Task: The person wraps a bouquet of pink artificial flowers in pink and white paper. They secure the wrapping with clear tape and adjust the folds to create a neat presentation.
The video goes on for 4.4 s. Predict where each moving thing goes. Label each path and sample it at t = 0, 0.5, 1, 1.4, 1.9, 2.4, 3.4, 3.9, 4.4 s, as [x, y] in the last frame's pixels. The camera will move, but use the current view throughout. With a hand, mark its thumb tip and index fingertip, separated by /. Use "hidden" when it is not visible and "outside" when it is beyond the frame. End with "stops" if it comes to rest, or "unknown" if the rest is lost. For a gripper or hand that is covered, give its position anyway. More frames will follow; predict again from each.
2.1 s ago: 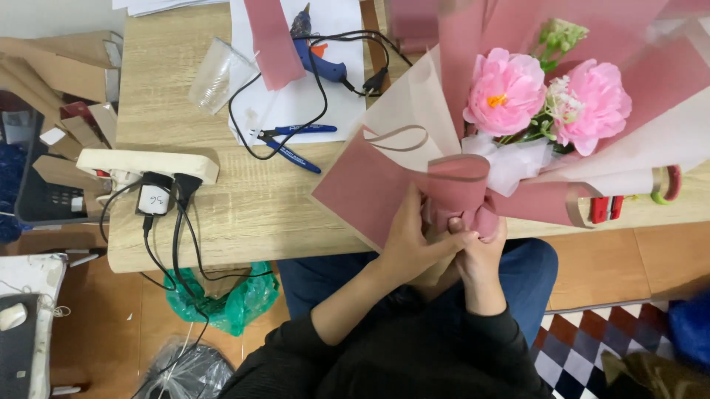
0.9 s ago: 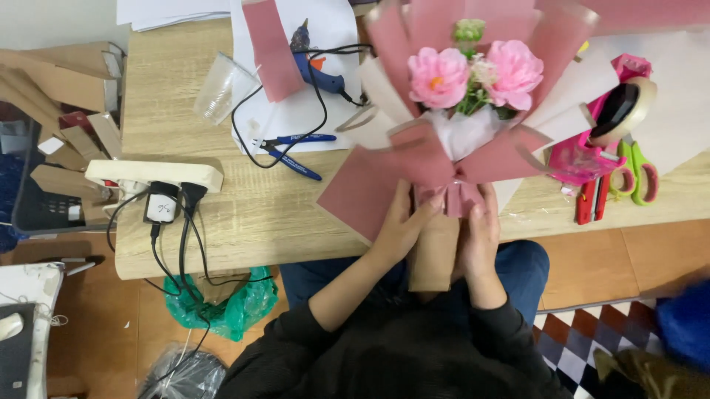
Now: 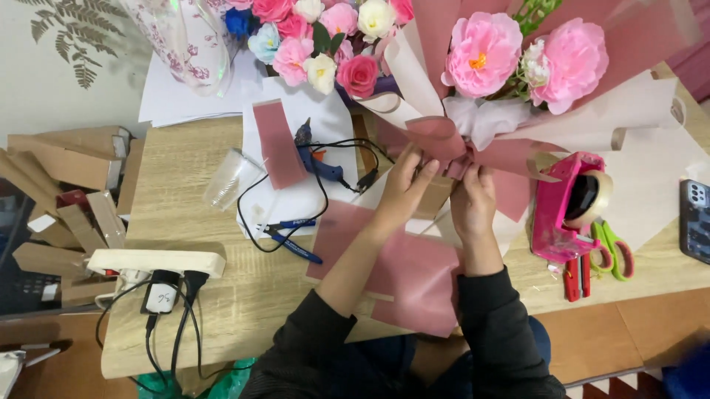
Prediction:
wrapped pink flower bouquet: [488, 114] [463, 110] [474, 141] [478, 146] [480, 133] [480, 135] [390, 129] [21, 226] outside
left hand: [435, 162]/[430, 134] [438, 183]/[427, 147] [431, 201]/[435, 163] [434, 206]/[438, 166] [447, 198]/[442, 157] [457, 194]/[445, 153] [376, 225]/[358, 183] [93, 352]/[72, 286] [106, 363]/[81, 304]
right hand: [474, 167]/[474, 147] [467, 180]/[467, 161] [461, 209]/[462, 194] [462, 206]/[461, 189] [454, 204]/[469, 165] [448, 198]/[464, 167] [389, 251]/[399, 193] [126, 398]/[112, 315] [80, 356]/[73, 306]

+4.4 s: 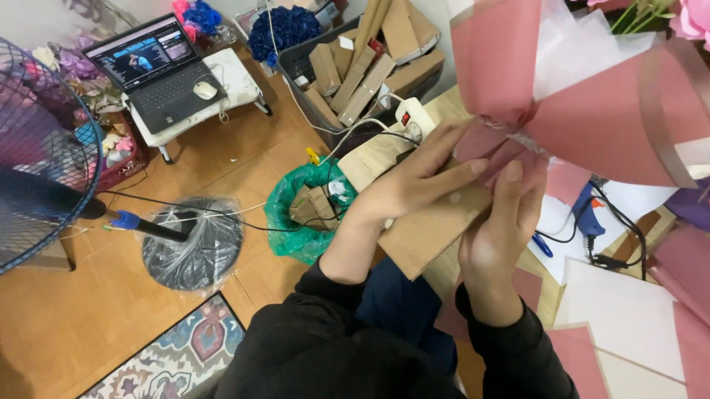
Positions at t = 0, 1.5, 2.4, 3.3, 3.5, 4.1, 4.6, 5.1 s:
wrapped pink flower bouquet: [566, 61] [493, 115] [507, 131] outside outside outside outside outside
left hand: [485, 170]/[503, 125] [416, 206]/[434, 182] [434, 194]/[448, 189] outside/[709, 390] outside outside outside [625, 376]/[625, 376]
right hand: [518, 156]/[533, 126] [446, 200]/[462, 174] [453, 207]/[484, 182] outside outside outside outside outside

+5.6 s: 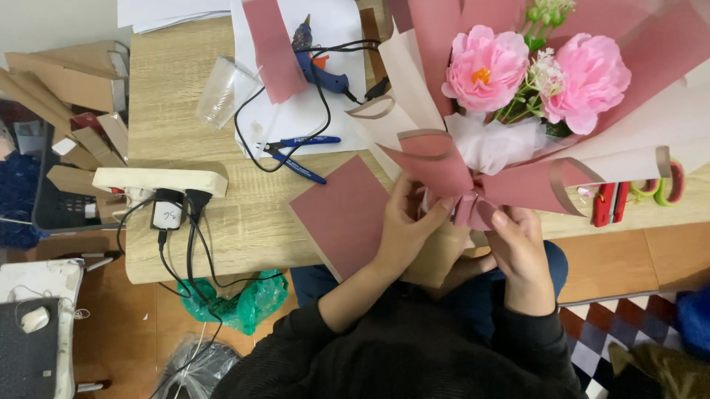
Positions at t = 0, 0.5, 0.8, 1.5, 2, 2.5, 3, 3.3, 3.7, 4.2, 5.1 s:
wrapped pink flower bouquet: [499, 139] [503, 158] [497, 151] [480, 139] [478, 121] [445, 107] [469, 98] [453, 103] [450, 106] [408, 93] [286, 69]
left hand: [455, 202]/[439, 165] [457, 216]/[437, 173] [457, 211]/[439, 171] [464, 209]/[431, 170] [464, 191]/[431, 154] [429, 189]/[414, 167] [449, 201]/[413, 136] [434, 189]/[414, 138] [442, 179]/[399, 129] [412, 166]/[371, 121] [283, 129]/[311, 107]
right hand: [487, 211]/[488, 179] [481, 213]/[488, 185] [481, 210]/[486, 188] [481, 200]/[481, 183] [478, 181]/[484, 158] [459, 177]/[454, 149] [476, 176]/[480, 137] [463, 175]/[468, 136] [449, 171]/[474, 135] [429, 168]/[467, 121] [330, 118]/[340, 104]

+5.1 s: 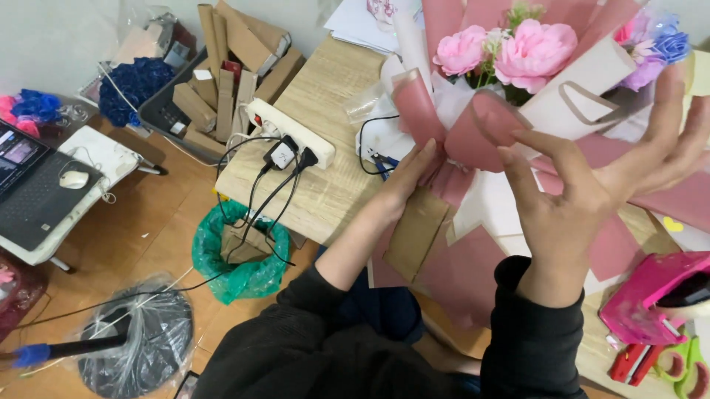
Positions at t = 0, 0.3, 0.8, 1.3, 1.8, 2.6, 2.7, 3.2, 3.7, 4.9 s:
wrapped pink flower bouquet: [477, 105] [492, 118] [584, 245] [583, 254] [555, 211] [553, 208] [530, 170] [473, 145] [543, 160] [550, 163]
pink square paper sheet: [464, 275] [464, 275] [464, 275] [464, 275] [464, 275] [464, 275] [464, 275] [524, 249] [485, 230] [485, 230]
pink square paper sheet: [610, 244] [610, 244] [610, 244] [610, 244] [610, 244] [610, 244] [610, 244] [610, 244] [605, 230] [540, 213]
left hand: [433, 142]/[453, 141] [454, 162]/[460, 159] [537, 284]/[542, 242] [551, 276]/[553, 253] [545, 279]/[541, 249] [515, 262]/[498, 206] [506, 235]/[480, 180] [463, 205]/[447, 167] [525, 211]/[513, 174] [497, 203]/[527, 196]
right hand: [506, 143]/[516, 139] [573, 191]/[581, 165] [539, 289]/[556, 277] [533, 293]/[555, 269] [539, 274]/[552, 240] [514, 240]/[538, 234] [523, 248]/[548, 229] [485, 295]/[508, 265] [575, 244]/[571, 236] [500, 229]/[541, 222]

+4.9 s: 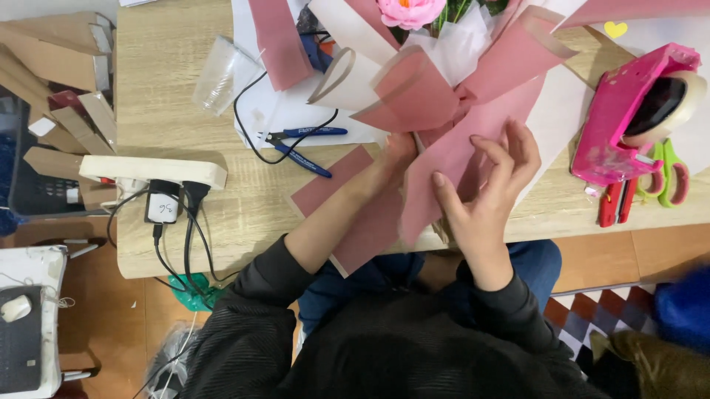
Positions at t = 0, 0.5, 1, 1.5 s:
wrapped pink flower bouquet: [457, 55] [502, 49] [501, 74] [495, 69]
pink square paper sheet: [466, 155] [460, 160] [476, 189] [482, 192]
left hand: [419, 139]/[450, 106] [448, 156]/[450, 107] [433, 147]/[438, 124] [425, 140]/[442, 121]
right hand: [436, 170]/[476, 140] [431, 164]/[520, 113] [428, 176]/[516, 122] [422, 169]/[513, 130]

